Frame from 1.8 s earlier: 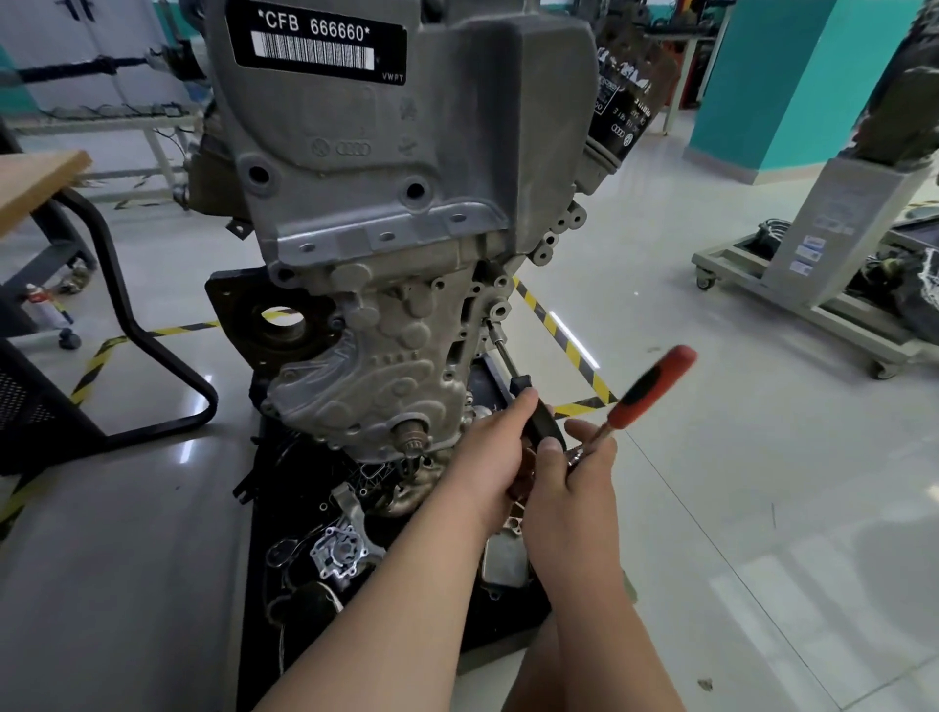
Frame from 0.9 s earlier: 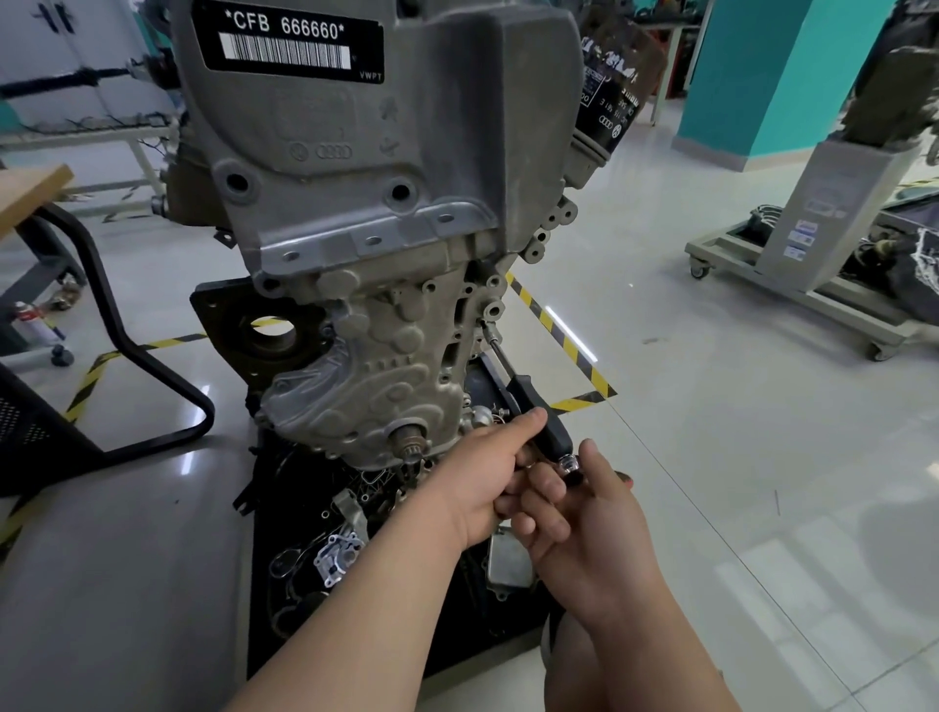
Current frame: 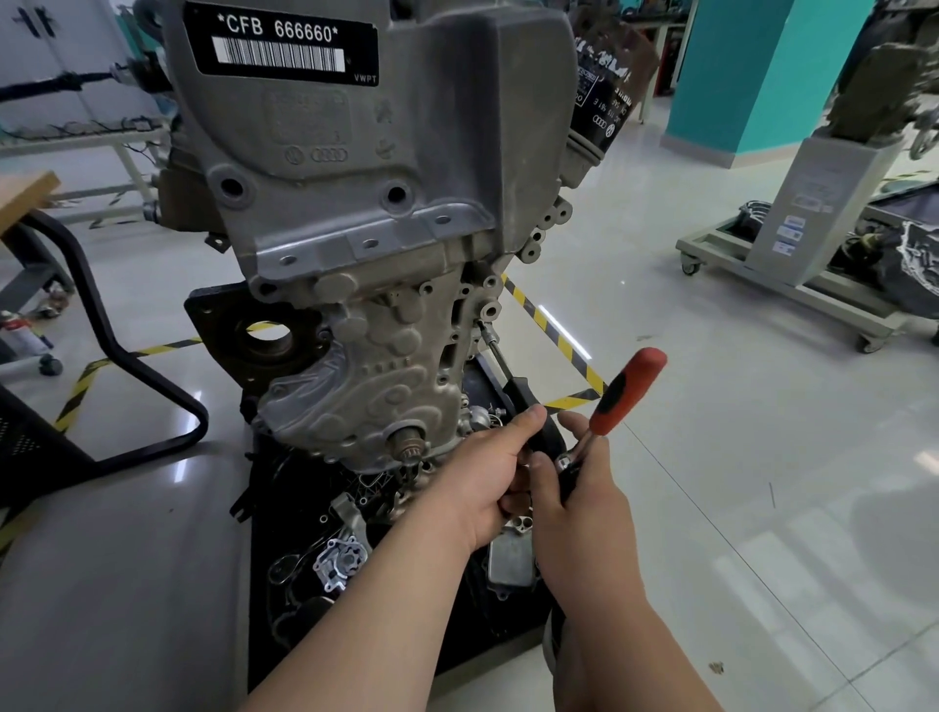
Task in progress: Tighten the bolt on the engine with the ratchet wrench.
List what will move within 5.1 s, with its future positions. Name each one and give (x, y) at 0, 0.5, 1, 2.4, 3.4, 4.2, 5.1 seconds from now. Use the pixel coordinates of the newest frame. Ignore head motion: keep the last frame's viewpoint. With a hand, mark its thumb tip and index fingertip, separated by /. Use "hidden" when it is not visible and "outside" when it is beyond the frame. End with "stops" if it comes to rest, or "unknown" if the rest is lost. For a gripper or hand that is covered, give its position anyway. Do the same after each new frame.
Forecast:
red-handled ratchet wrench: (606, 417) (549, 415) (612, 409) (630, 419) (613, 473) (605, 480) (626, 447)
left hand: (545, 409)/(553, 436) (547, 407)/(543, 446) (536, 401)/(529, 434) (553, 407)/(547, 446) (537, 423)/(522, 442) (544, 417)/(536, 443) (540, 419)/(530, 449)
right hand: (531, 454)/(542, 416) (527, 467)/(559, 461) (533, 456)/(553, 477) (548, 455)/(560, 424) (580, 445)/(519, 473) (569, 441)/(533, 502) (549, 453)/(529, 482)

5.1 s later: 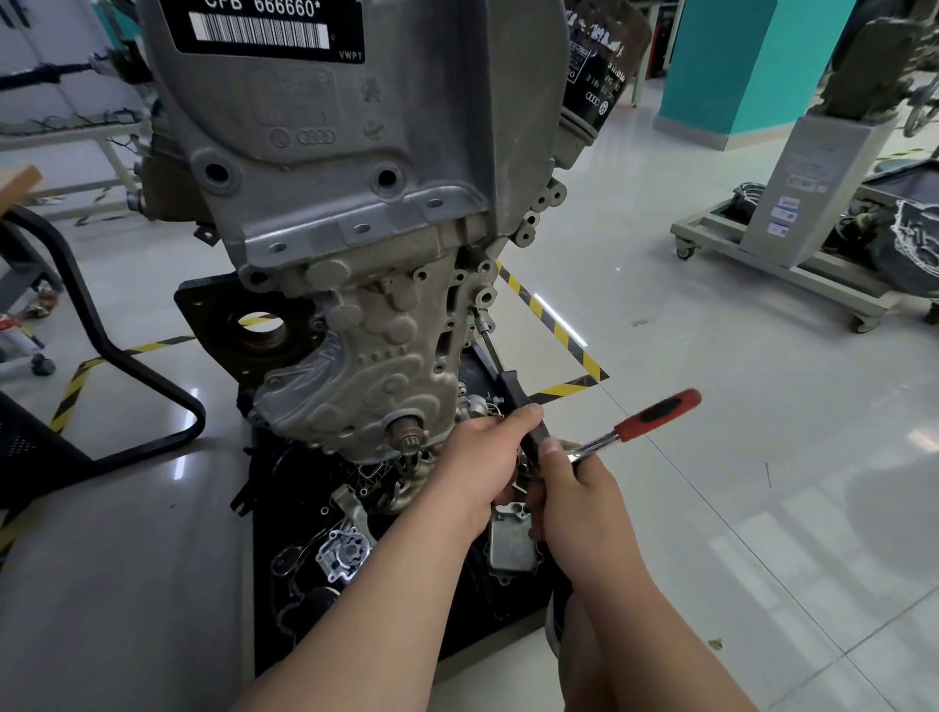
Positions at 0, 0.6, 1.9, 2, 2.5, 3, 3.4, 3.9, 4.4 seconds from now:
red-handled ratchet wrench: (625, 430) (552, 466) (627, 428) (620, 439) (598, 455) (623, 424) (565, 421) (620, 441) (609, 449)
right hand: (548, 438)/(529, 467) (552, 435)/(521, 471) (543, 441)/(525, 448) (548, 437)/(521, 472) (542, 436)/(512, 472) (538, 442)/(531, 430) (519, 449)/(527, 409) (553, 437)/(522, 470) (549, 439)/(506, 489)

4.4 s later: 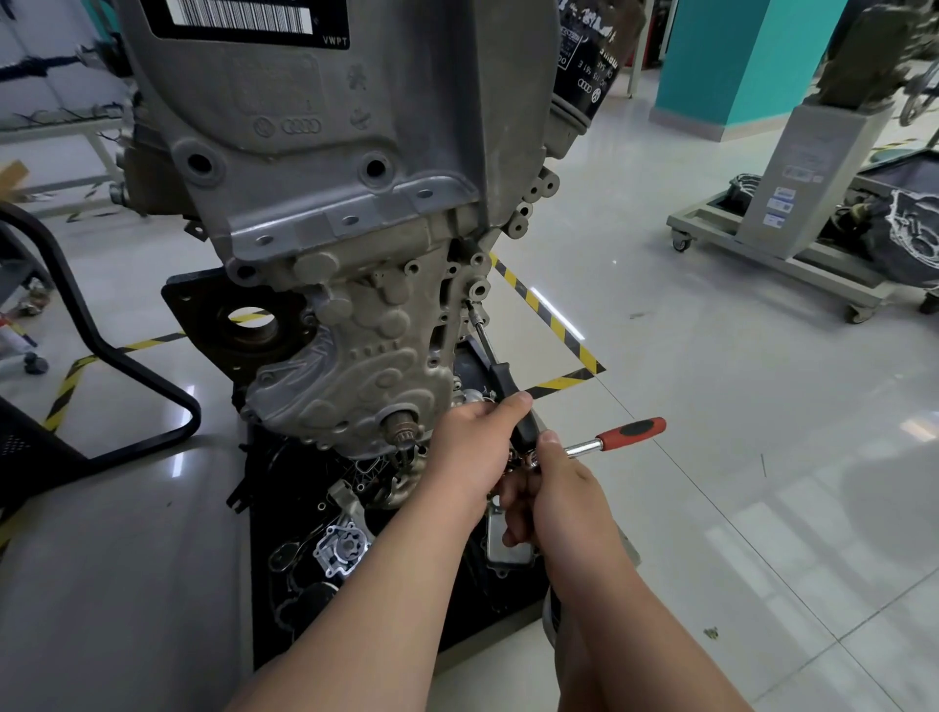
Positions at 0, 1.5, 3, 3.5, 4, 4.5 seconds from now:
red-handled ratchet wrench: (603, 442) (588, 451) (544, 457) (604, 440) (597, 412) (593, 451)
left hand: (526, 391)/(510, 426) (527, 390)/(523, 430) (532, 380)/(536, 428) (523, 394)/(525, 429) (524, 395)/(531, 424) (529, 383)/(523, 427)
right hand: (543, 432)/(501, 483) (538, 431)/(507, 468) (546, 425)/(511, 459) (542, 426)/(510, 473) (519, 440)/(524, 416) (539, 430)/(499, 476)

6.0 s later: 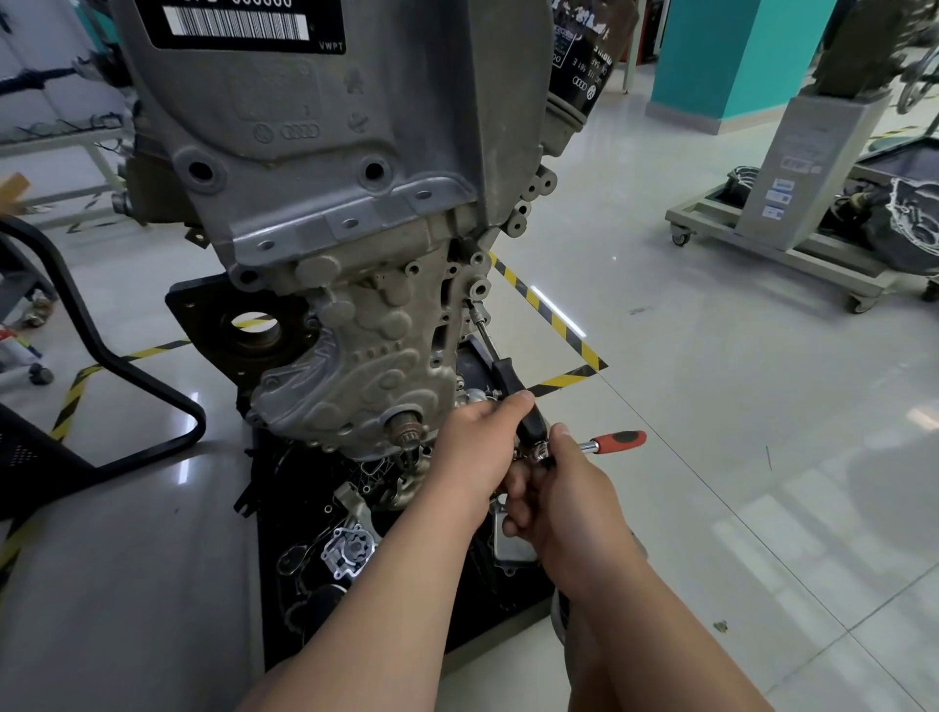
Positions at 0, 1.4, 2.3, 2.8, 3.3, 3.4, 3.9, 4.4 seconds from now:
red-handled ratchet wrench: (599, 445) (603, 434) (594, 406) (613, 420) (606, 433) (610, 422) (593, 401) (601, 404)
left hand: (530, 391)/(520, 430) (527, 387)/(519, 435) (530, 394)/(533, 422) (530, 385)/(531, 425) (534, 391)/(529, 428) (534, 391)/(538, 424) (536, 388)/(536, 416) (529, 386)/(526, 426)
right hand: (548, 424)/(513, 463) (543, 427)/(509, 466) (521, 432)/(526, 406) (540, 424)/(510, 432) (543, 425)/(516, 471) (539, 427)/(516, 442) (522, 429)/(530, 400) (524, 430)/(533, 392)

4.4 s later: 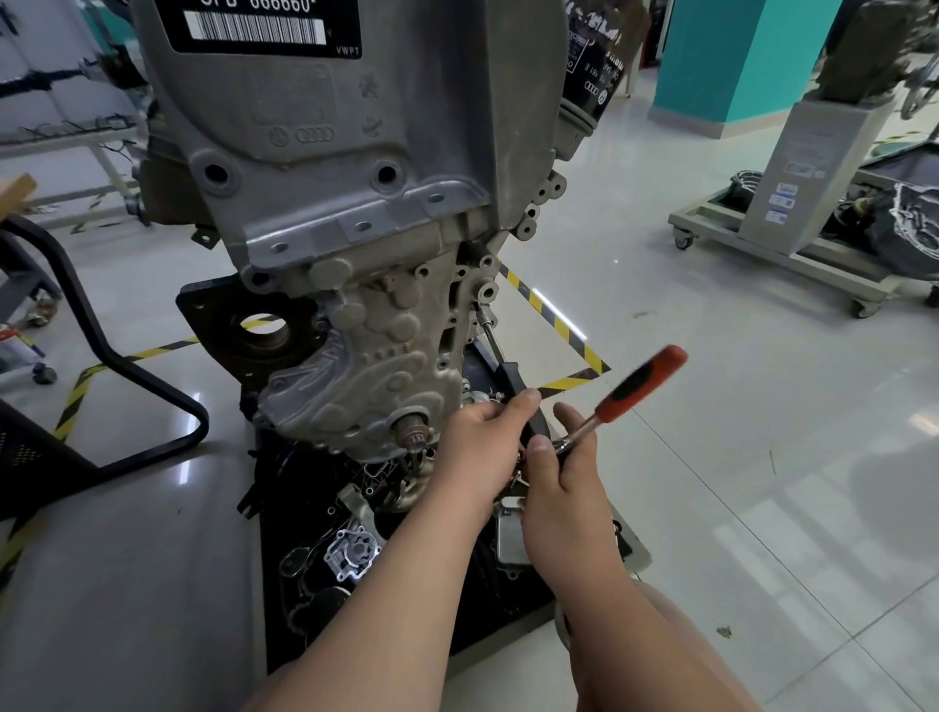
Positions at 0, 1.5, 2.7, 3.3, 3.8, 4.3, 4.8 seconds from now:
red-handled ratchet wrench: (610, 408) (617, 439) (609, 415) (594, 455) (595, 409) (619, 424) (554, 456)
right hand: (532, 434)/(542, 396) (551, 431)/(534, 449) (536, 437)/(553, 403) (545, 429)/(513, 455) (527, 439)/(538, 406) (540, 435)/(523, 424) (550, 425)/(513, 443)

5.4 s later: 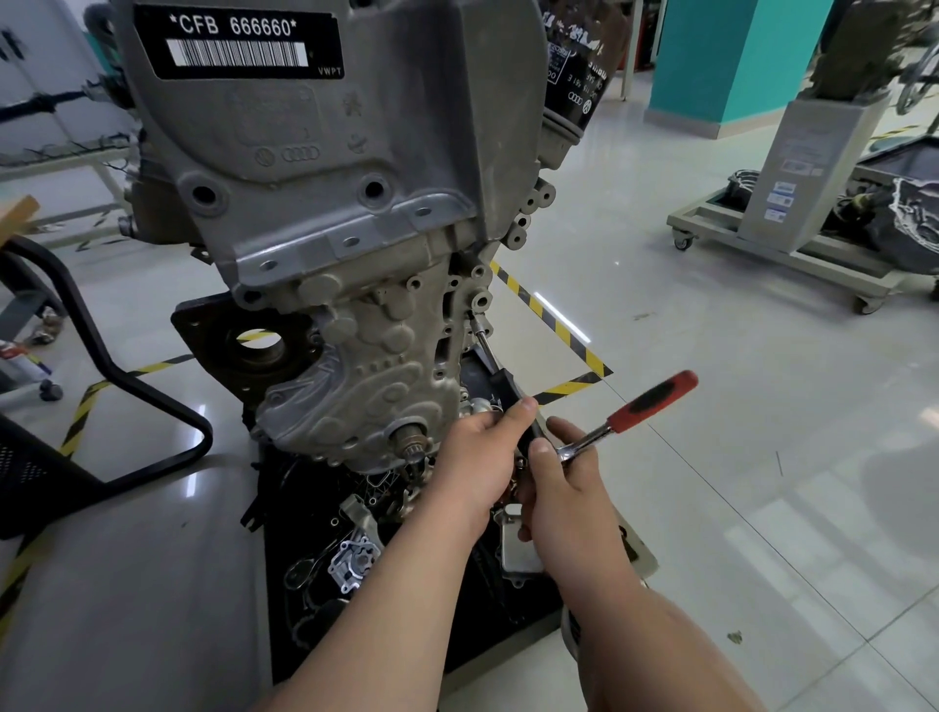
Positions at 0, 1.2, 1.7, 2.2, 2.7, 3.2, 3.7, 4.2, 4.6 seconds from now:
red-handled ratchet wrench: (619, 421) (605, 452) (601, 412) (602, 449) (608, 441) (585, 400) (607, 442) (557, 463) (622, 426)
left hand: (533, 397)/(533, 436) (537, 406)/(536, 448) (551, 398)/(537, 442) (541, 401)/(532, 448) (546, 404)/(536, 447) (544, 396)/(555, 430) (544, 397)/(533, 440) stops
right hand: (536, 438)/(538, 409) (542, 440)/(513, 465) (535, 441)/(546, 419) (571, 434)/(524, 468) (566, 433)/(535, 466) (534, 440)/(529, 409) (560, 437)/(516, 479) (562, 434)/(522, 469) (552, 435)/(525, 456)

